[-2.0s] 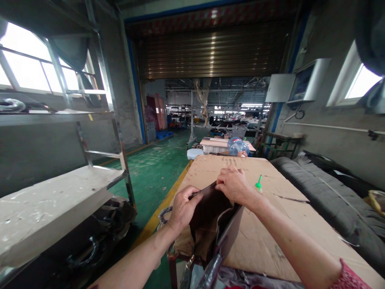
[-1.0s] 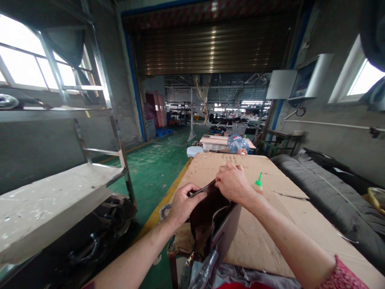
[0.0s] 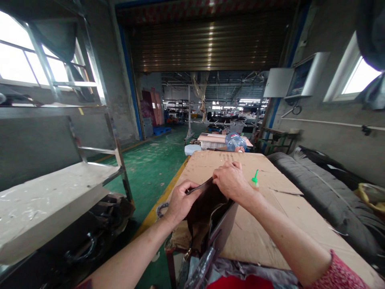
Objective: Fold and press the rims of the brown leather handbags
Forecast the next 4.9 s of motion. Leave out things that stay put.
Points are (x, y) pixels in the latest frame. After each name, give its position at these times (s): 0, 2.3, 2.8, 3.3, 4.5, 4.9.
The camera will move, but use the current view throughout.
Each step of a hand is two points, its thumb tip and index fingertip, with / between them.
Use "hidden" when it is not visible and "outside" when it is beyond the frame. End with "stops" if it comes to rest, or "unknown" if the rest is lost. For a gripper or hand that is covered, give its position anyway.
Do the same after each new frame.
brown leather handbag: (211, 222) (200, 194) (206, 195) (209, 205) (211, 214) (211, 212)
left hand: (200, 190)/(201, 191) (194, 196)/(193, 194) (197, 194)/(195, 192) (210, 185)/(209, 184) (212, 179)/(211, 182) (211, 179)/(210, 181)

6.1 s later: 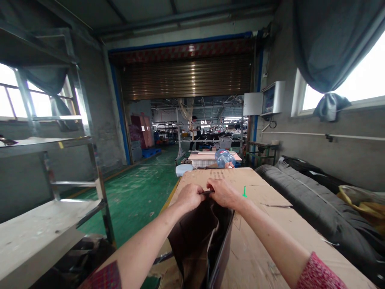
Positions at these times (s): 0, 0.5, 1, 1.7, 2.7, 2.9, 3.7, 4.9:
brown leather handbag: (202, 241) (201, 241) (201, 246) (201, 250) (202, 251) (202, 250) (199, 250) (206, 246)
left hand: (205, 197)/(204, 200) (205, 196)/(205, 197) (207, 196)/(208, 195) (207, 198)/(208, 196) (207, 198)/(208, 198) (208, 198)/(209, 198) (208, 198)/(207, 196) (185, 200)/(197, 187)
right hand: (214, 193)/(209, 189) (218, 187)/(219, 186) (212, 192)/(219, 196) (219, 198)/(217, 199) (218, 194)/(217, 198) (218, 194)/(218, 197) (216, 193)/(214, 194) (226, 232)/(223, 216)

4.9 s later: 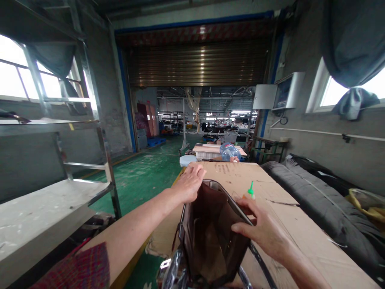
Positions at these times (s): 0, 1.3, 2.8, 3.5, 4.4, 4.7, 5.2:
brown leather handbag: (214, 234) (215, 221) (217, 217) (214, 219) (223, 232) (224, 232) (226, 231)
left hand: (192, 189)/(205, 178) (207, 182)/(204, 183) (209, 182)/(205, 184) (206, 181)/(204, 183) (191, 195)/(197, 180) (194, 190)/(201, 182) (203, 190)/(202, 188)
right hand: (235, 224)/(232, 208) (238, 182)/(237, 181) (232, 187)/(234, 190) (214, 182)/(216, 184) (221, 188)/(222, 191) stops

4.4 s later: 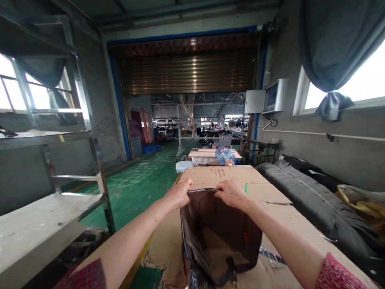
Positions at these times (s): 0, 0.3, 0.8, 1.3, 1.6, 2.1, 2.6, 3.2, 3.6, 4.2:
brown leather handbag: (220, 237) (221, 237) (222, 235) (223, 235) (224, 235) (221, 232) (221, 233) (217, 233) (216, 233) (213, 242)
left hand: (187, 201)/(193, 185) (189, 196)/(197, 187) (199, 195)/(197, 193) (199, 192)/(197, 194) (199, 191)/(197, 193) (198, 191)/(195, 193) (196, 192)/(195, 193) (194, 195)/(191, 194) (193, 194)/(191, 194) (188, 199)/(187, 201)
right hand: (216, 192)/(217, 195) (217, 193)/(217, 195) (216, 193)/(217, 196) (216, 191)/(218, 195) (215, 191)/(218, 197) (208, 191)/(208, 192) (205, 191)/(204, 190) (203, 190)/(202, 190) (198, 190)/(199, 191) (192, 198)/(193, 198)

